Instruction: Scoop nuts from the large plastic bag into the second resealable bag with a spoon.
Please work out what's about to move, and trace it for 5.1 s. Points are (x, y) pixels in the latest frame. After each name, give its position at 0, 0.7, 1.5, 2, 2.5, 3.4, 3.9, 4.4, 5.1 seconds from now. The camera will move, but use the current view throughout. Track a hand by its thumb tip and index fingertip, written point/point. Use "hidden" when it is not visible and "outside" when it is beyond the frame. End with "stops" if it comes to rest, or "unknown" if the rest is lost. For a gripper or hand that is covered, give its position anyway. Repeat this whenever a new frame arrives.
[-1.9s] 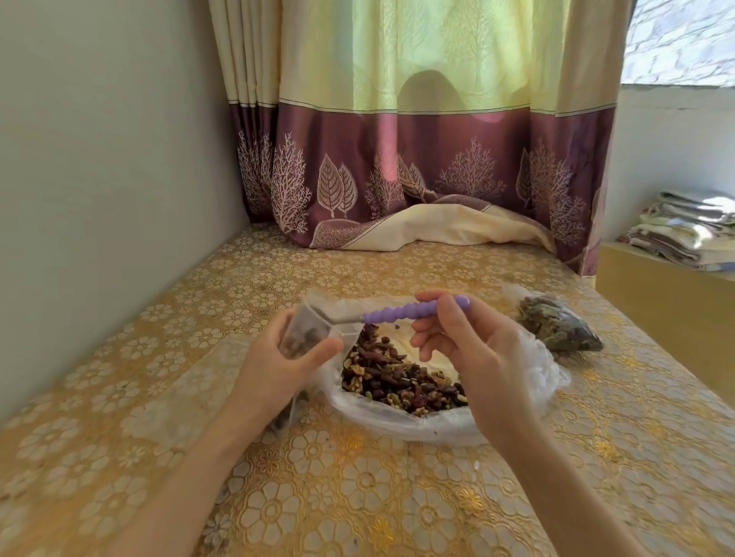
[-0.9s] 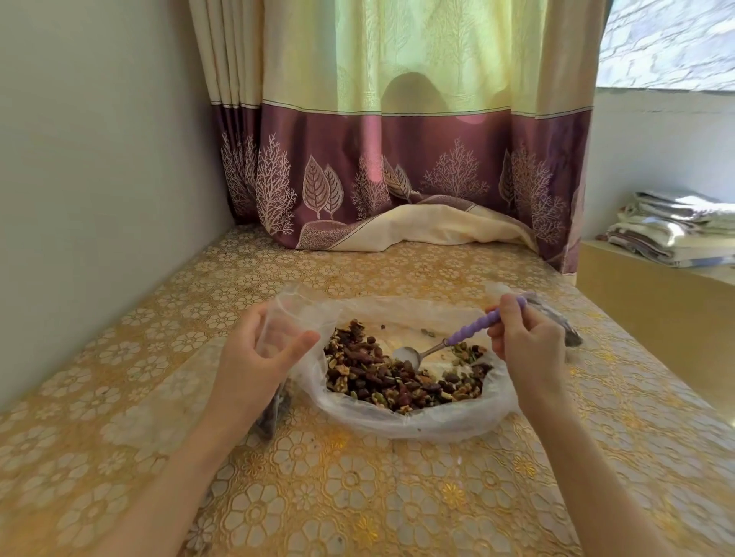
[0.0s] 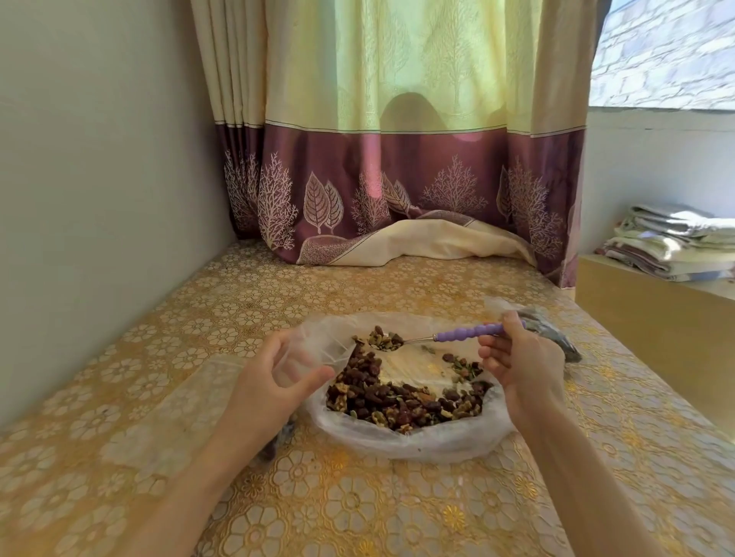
metal spoon with purple handle: (443, 336) (337, 289) (436, 335) (410, 356) (425, 336) (395, 322) (486, 339) (464, 363) (467, 350)
clear resealable bag of nuts: (293, 388) (273, 375) (277, 379) (282, 379) (287, 385) (295, 385) (300, 387) (299, 386) (305, 389)
left hand: (335, 371)/(311, 331) (317, 350)/(298, 329) (318, 346)/(295, 322) (319, 349)/(300, 325) (329, 359)/(304, 332) (335, 368)/(308, 334) (339, 371)/(309, 326) (335, 367)/(309, 325) (345, 366)/(319, 336)
right hand: (507, 309)/(483, 330) (383, 240)/(363, 266) (481, 310)/(458, 331) (456, 326)/(435, 348) (484, 311)/(461, 331) (461, 303)/(431, 309) (544, 299)/(512, 321) (507, 314)/(486, 345) (527, 313)/(499, 338)

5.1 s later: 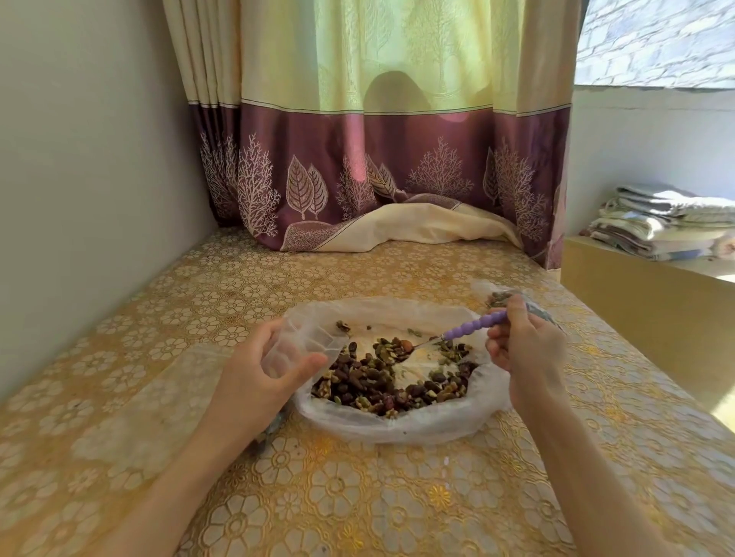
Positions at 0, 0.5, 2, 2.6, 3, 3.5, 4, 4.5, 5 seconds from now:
metal spoon with purple handle: (454, 333) (419, 320) (425, 340) (418, 340) (428, 317) (379, 319) (405, 300) (485, 327) (469, 347)
left hand: (327, 351)/(302, 322) (341, 375)/(323, 338) (321, 340)/(292, 322) (322, 345)/(293, 322) (330, 362)/(310, 331) (334, 365)/(309, 328) (325, 354)/(298, 324) stops
right hand: (513, 294)/(485, 320) (488, 276)/(456, 307) (474, 301)/(450, 327) (477, 305)/(449, 331) (499, 287)/(466, 311) (446, 288)/(411, 301) (483, 271)/(445, 284) (550, 284)/(519, 306) (516, 292)/(494, 326)

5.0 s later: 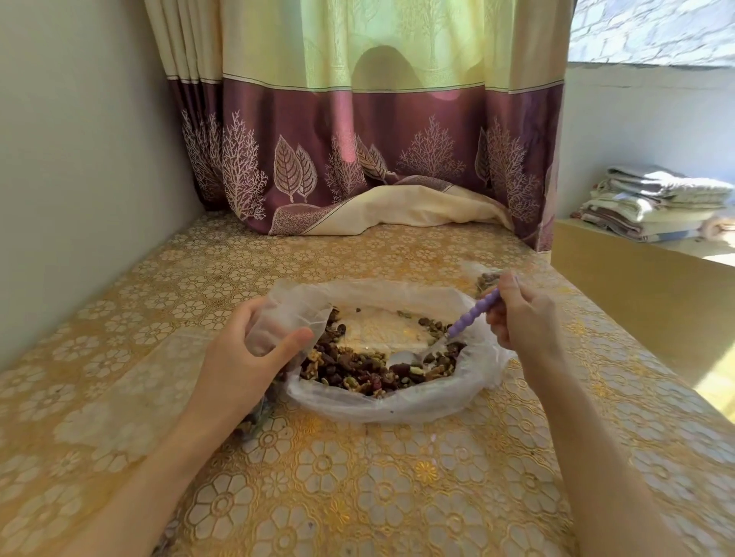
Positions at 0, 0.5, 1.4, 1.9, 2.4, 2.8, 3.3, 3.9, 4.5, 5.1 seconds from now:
metal spoon with purple handle: (457, 327) (444, 331) (373, 299) (424, 280) (425, 306) (412, 327) (416, 327) (417, 297) (358, 298) (433, 299)
clear resealable bag of nuts: (271, 361) (277, 362) (282, 364) (276, 360) (263, 356) (259, 355) (269, 360) (278, 366) (271, 363) (237, 337)
left hand: (310, 333)/(282, 303) (321, 334)/(293, 309) (329, 350)/(310, 315) (316, 337)/(295, 306) (297, 321)/(276, 300) (291, 316)/(273, 300) (312, 328)/(287, 308) (325, 356)/(307, 318) (322, 344)/(299, 308) (244, 286)/(240, 284)
right hand: (505, 271)/(483, 305) (494, 286)/(472, 315) (437, 261)/(404, 283) (491, 254)/(457, 277) (476, 279)/(447, 302) (458, 283)/(434, 315) (470, 282)/(445, 314) (490, 258)/(453, 288) (427, 268)/(393, 276) (499, 262)/(466, 286)

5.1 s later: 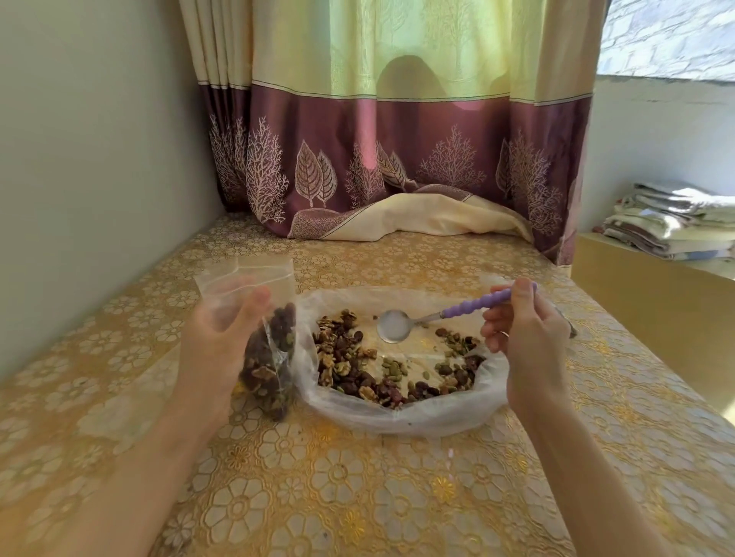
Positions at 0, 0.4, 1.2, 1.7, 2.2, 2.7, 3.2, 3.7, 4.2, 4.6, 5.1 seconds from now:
metal spoon with purple handle: (455, 310) (461, 331) (446, 335) (448, 297) (388, 303) (450, 314) (409, 330) (408, 335) (442, 297) (388, 304) (380, 290)
clear resealable bag of nuts: (260, 340) (266, 339) (285, 357) (306, 366) (297, 365) (282, 354) (279, 349) (285, 356) (293, 360) (295, 361) (285, 357)
left hand: (269, 290)/(264, 287) (283, 304)/(271, 282) (326, 358)/(305, 306) (344, 383)/(332, 310) (343, 373)/(319, 325) (316, 341)/(293, 298) (310, 334)/(284, 296) (318, 346)/(293, 302) (330, 362)/(305, 306) (334, 364)/(312, 308) (321, 345)/(297, 311)
right hand: (524, 276)/(490, 299) (514, 277)/(486, 309) (505, 298)/(478, 324) (526, 269)/(487, 294) (457, 281)/(421, 285) (513, 279)/(480, 307) (453, 293)/(433, 323) (461, 307)/(433, 337) (508, 275)/(472, 300) (454, 276)/(420, 300) (457, 279)/(423, 282)

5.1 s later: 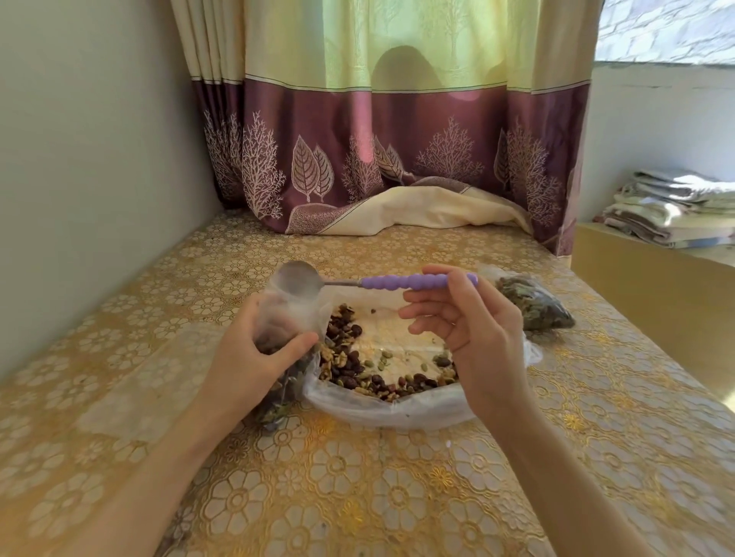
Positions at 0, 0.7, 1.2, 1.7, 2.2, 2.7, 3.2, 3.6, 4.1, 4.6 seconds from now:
metal spoon with purple handle: (374, 283) (395, 323) (401, 323) (424, 283) (362, 302) (422, 306) (386, 316) (384, 322) (412, 289) (351, 294)
clear resealable bag of nuts: (283, 351) (267, 340) (282, 352) (289, 356) (284, 355) (279, 350) (274, 347) (275, 346) (284, 353) (281, 352)
left hand: (318, 339)/(293, 306) (294, 316)/(265, 288) (315, 336)/(297, 306) (324, 345)/(307, 314) (324, 349)/(305, 311) (308, 325)/(290, 306) (301, 322)/(278, 300) (300, 323)/(279, 300) (321, 344)/(299, 307) (318, 338)/(291, 307)
right hand: (451, 270)/(418, 274) (437, 292)/(415, 318) (452, 303)/(429, 322) (493, 267)/(457, 286) (421, 288)/(397, 289) (465, 279)/(440, 302) (410, 301)/(387, 316) (424, 307)/(400, 325) (470, 273)/(442, 292) (415, 279)/(387, 289)

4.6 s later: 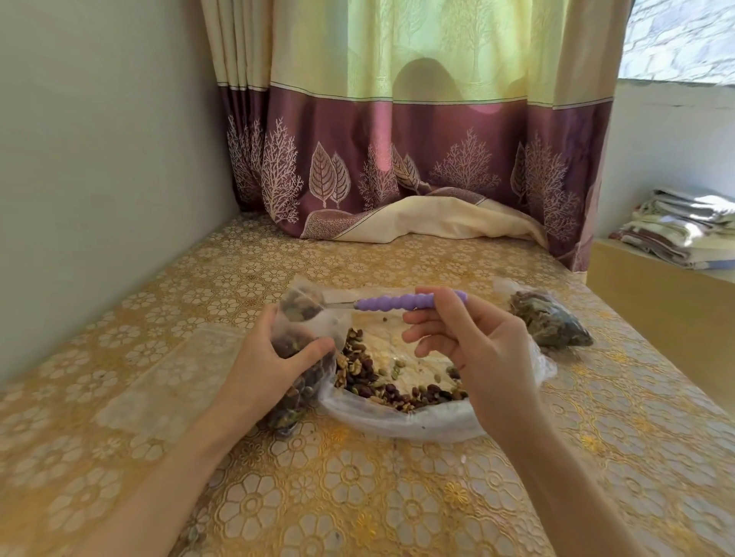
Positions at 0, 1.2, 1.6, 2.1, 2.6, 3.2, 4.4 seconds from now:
metal spoon with purple handle: (374, 303) (415, 324) (411, 336) (408, 344) (434, 312) (373, 297) (463, 331)
clear resealable bag of nuts: (299, 357) (274, 345) (278, 348) (283, 350) (293, 359) (290, 355) (276, 344)
left hand: (335, 345)/(310, 313) (288, 304)/(286, 305) (295, 307)/(291, 305) (308, 309)/(296, 309) (330, 346)/(314, 313) (329, 339)/(311, 311) (289, 301)/(290, 297)
right hand: (439, 291)/(411, 300) (453, 306)/(435, 320) (457, 307)/(438, 326) (456, 314)/(435, 342) (501, 292)/(472, 310) (443, 295)/(414, 289) (518, 283)/(490, 317)

